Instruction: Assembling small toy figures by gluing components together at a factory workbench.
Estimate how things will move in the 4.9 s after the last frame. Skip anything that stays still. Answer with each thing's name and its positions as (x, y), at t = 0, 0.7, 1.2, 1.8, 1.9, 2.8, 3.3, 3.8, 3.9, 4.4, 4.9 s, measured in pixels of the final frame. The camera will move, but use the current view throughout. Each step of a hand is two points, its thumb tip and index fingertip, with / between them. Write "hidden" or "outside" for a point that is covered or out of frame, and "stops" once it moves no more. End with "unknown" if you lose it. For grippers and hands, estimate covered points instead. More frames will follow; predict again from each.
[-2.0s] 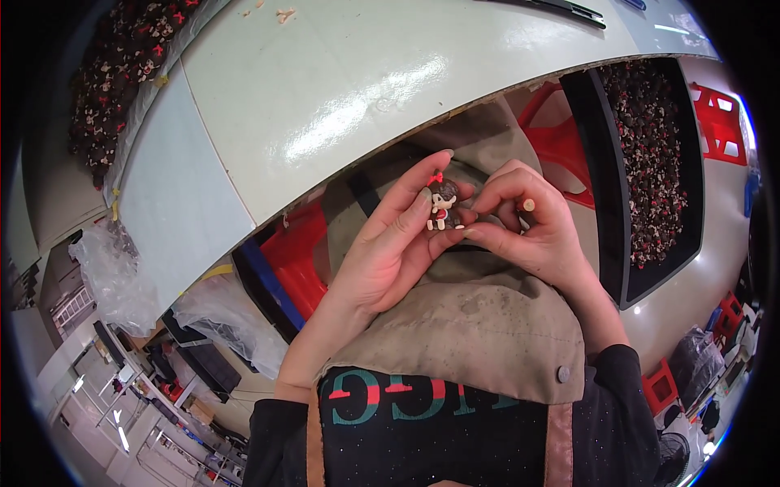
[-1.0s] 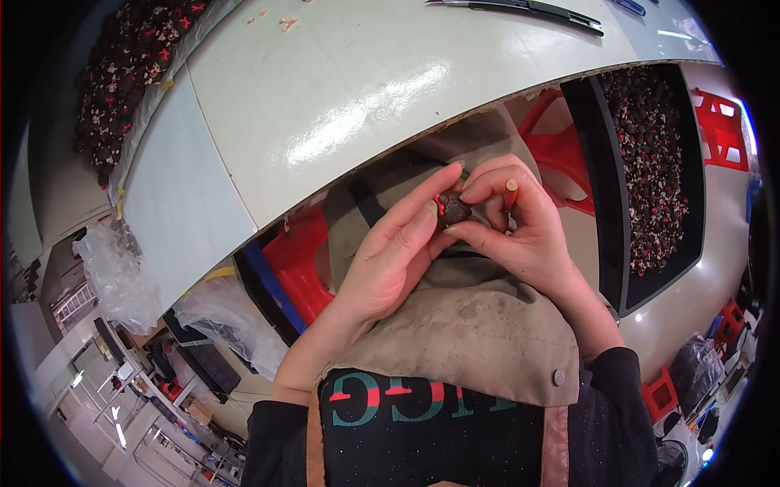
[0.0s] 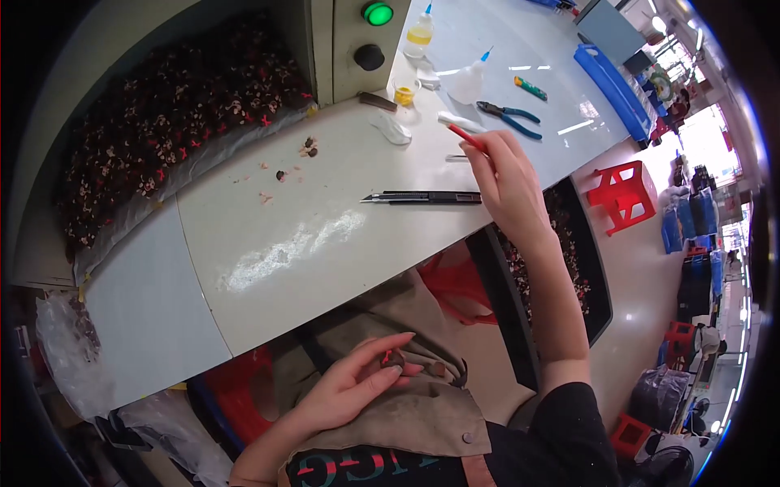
small brown toy doll with red bow: (394, 360) (342, 246) (346, 246) (347, 255) (348, 256) (348, 258) (350, 259) (361, 248) (354, 247) (360, 250) (344, 251)
red paintbrush: (468, 138) (453, 164) stops
white glue bottle with blue nozzle: (468, 82) (464, 80) (462, 202) (430, 239) (432, 239) (442, 235) (497, 186) (515, 127) (505, 98) (474, 64) (469, 69)
left hand: (393, 370)/(408, 335) (357, 259)/(359, 213) (354, 260)/(359, 217) (358, 270)/(361, 228) (360, 272)/(362, 230) (360, 271)/(363, 232) (363, 276)/(361, 239) (378, 267)/(374, 231) (367, 261)/(362, 228) (373, 261)/(366, 229) (357, 266)/(349, 233)
right hand: (475, 156)/(476, 148) (452, 91)/(467, 85) (465, 238)/(478, 192) (440, 280)/(456, 228) (440, 279)/(457, 228) (441, 281)/(465, 219) (509, 204)/(491, 167) (508, 133)/(507, 113) (495, 102)/(497, 86) (455, 67)/(480, 61) unknown

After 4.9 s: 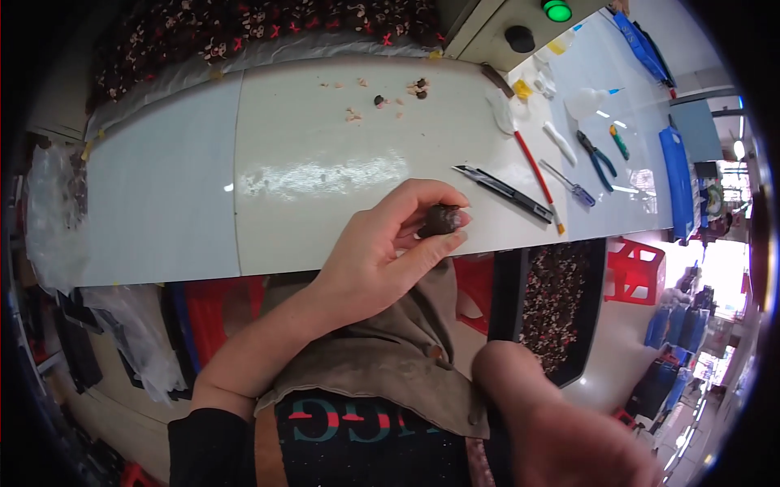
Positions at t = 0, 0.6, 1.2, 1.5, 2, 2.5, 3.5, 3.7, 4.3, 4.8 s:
small brown toy doll with red bow: (440, 220) (448, 221) (445, 222) (429, 207) (407, 202) (394, 182) (214, 264) (198, 285) (264, 289) (238, 303)
red paintbrush: (537, 178) (537, 178) (559, 136) (566, 147) stops
black utility knife: (506, 194) (507, 199) (565, 167) (572, 174) stops
left hand: (446, 241)/(454, 205) (457, 241)/(462, 206) (453, 241)/(458, 205) (438, 229)/(444, 191) (415, 218)/(418, 180) (408, 201)/(403, 159) (221, 281)/(173, 228) (209, 302)/(160, 247) (273, 300)/(235, 253) (260, 319)/(220, 277)

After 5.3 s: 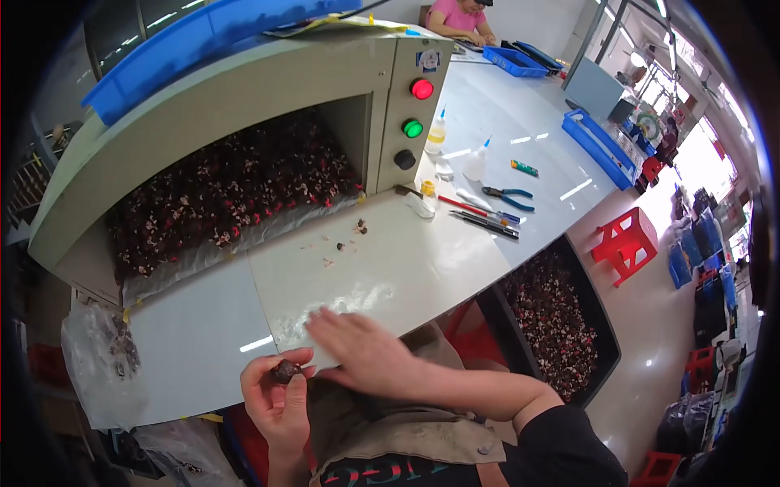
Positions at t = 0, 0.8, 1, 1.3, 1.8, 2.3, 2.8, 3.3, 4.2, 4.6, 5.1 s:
small brown toy doll with red bow: (286, 371) (356, 321) (365, 311) (367, 313) (396, 354) (421, 387) (419, 382) (467, 364) hidden hidden hidden
left hand: (298, 376)/(270, 356) (366, 331)/(357, 306) (376, 320)/(368, 297) (379, 321)/(371, 299) (417, 370)/(413, 345) (425, 400)/(414, 360) (423, 394)/(418, 350) (459, 379)/(456, 345) (286, 179)/(280, 166) (264, 136)/(262, 123) (391, 329)/(398, 326)
right hand: (325, 369)/(313, 323) (398, 290)/(399, 288) (402, 273)/(404, 271) (401, 282)/(404, 277) (431, 311)/(433, 303) (437, 384)/(433, 375) (436, 381)/(432, 373) (476, 370)/(470, 352) (404, 283)/(403, 276) (401, 280)/(399, 274) (419, 362)/(410, 323)

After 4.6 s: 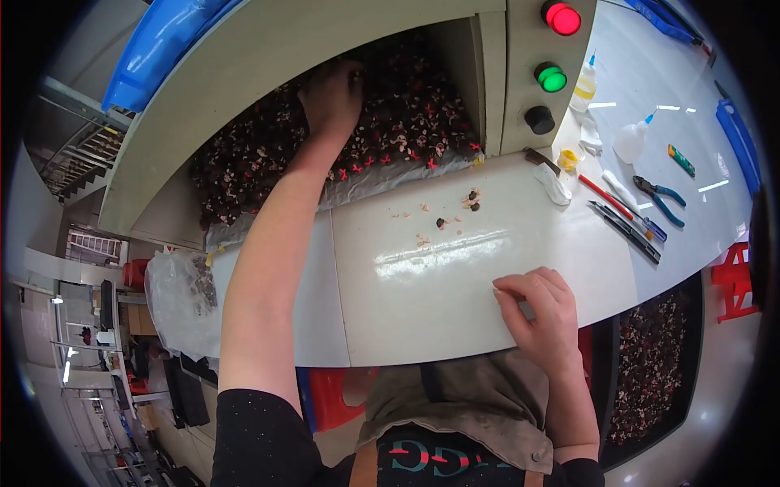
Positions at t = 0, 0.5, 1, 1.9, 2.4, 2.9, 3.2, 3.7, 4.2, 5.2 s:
small brown toy doll with red bow: hidden (463, 386) (480, 397) (481, 388) (478, 388) (476, 387) (476, 386) (474, 386) (476, 385) (485, 391)
left hand: (356, 78)/(353, 64) (468, 362)/(483, 350) (469, 382)/(483, 380) (465, 383)/(482, 364) (463, 384)/(479, 369) (465, 387)/(479, 366) (466, 385)/(479, 366) (461, 371)/(478, 368) (460, 372)/(476, 369) (473, 384)/(484, 371)
right hand: (507, 293)/(506, 288) (485, 404)/(495, 358) (479, 413)/(492, 398) (474, 408)/(491, 390) (470, 407)/(487, 391) (469, 407)/(488, 388) (469, 407)/(488, 387) (470, 405)/(483, 383) (474, 398)/(483, 377) (499, 388)/(489, 384)

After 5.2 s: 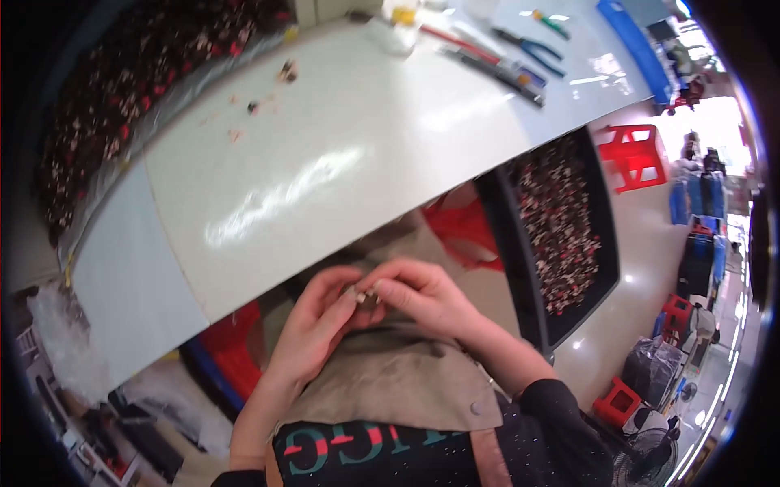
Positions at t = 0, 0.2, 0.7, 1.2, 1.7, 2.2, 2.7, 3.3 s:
small brown toy doll with red bow: (366, 298) (356, 312) (321, 339) (333, 344) (346, 331) (353, 344) stops
black utility knife: (495, 75) (495, 75) (492, 77) (484, 88) (405, 299) (384, 321) (376, 327) (370, 332)
left hand: (345, 293)/(355, 273) (333, 300)/(353, 290) (297, 319)/(337, 330) (305, 321)/(349, 340) (320, 307)/(361, 324) (326, 319)/(363, 330) (329, 320)/(366, 338) (328, 320)/(363, 341)
right hand: (381, 288)/(366, 287) (455, 215)/(440, 206) (497, 91)/(490, 66) (490, 115)/(483, 88) (398, 302)/(387, 294) (375, 331)/(376, 318) (370, 335)/(373, 323) (371, 337)/(377, 326)

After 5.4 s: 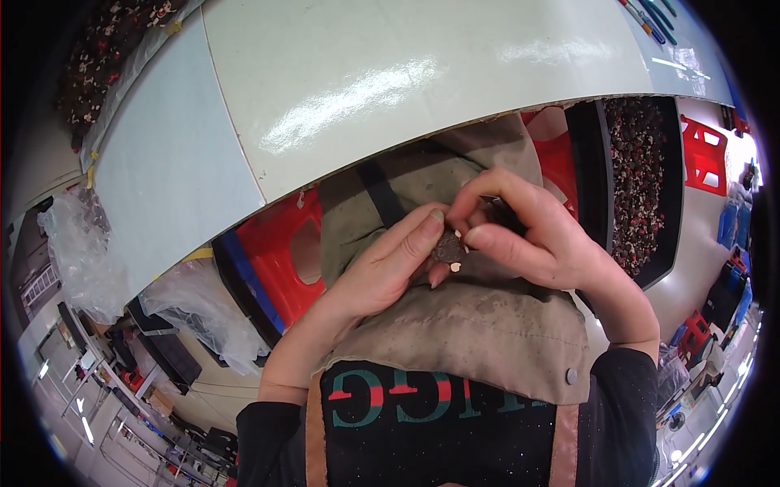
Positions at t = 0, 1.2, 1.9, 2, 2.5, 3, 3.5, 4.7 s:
small brown toy doll with red bow: (448, 248) (457, 233) (452, 231) (451, 231) (451, 229) (451, 224) (455, 219) (450, 217)
black utility knife: (502, 217) (493, 236) (486, 240) (487, 237) (488, 238) (510, 220) (510, 223) (498, 228)
left hand: (432, 207)/(470, 234) (442, 222)/(455, 203) (444, 229)/(451, 203) (444, 229)/(451, 203) (444, 228)/(451, 200) (445, 235)/(443, 190) (433, 223)/(444, 175) (428, 222)/(445, 185)
right hand: (471, 231)/(478, 224) (482, 249)/(488, 236) (476, 248)/(492, 237) (477, 245)/(491, 236) (478, 248)/(490, 237) (477, 247)/(482, 218) (467, 252)/(480, 219) (452, 244)/(476, 217)

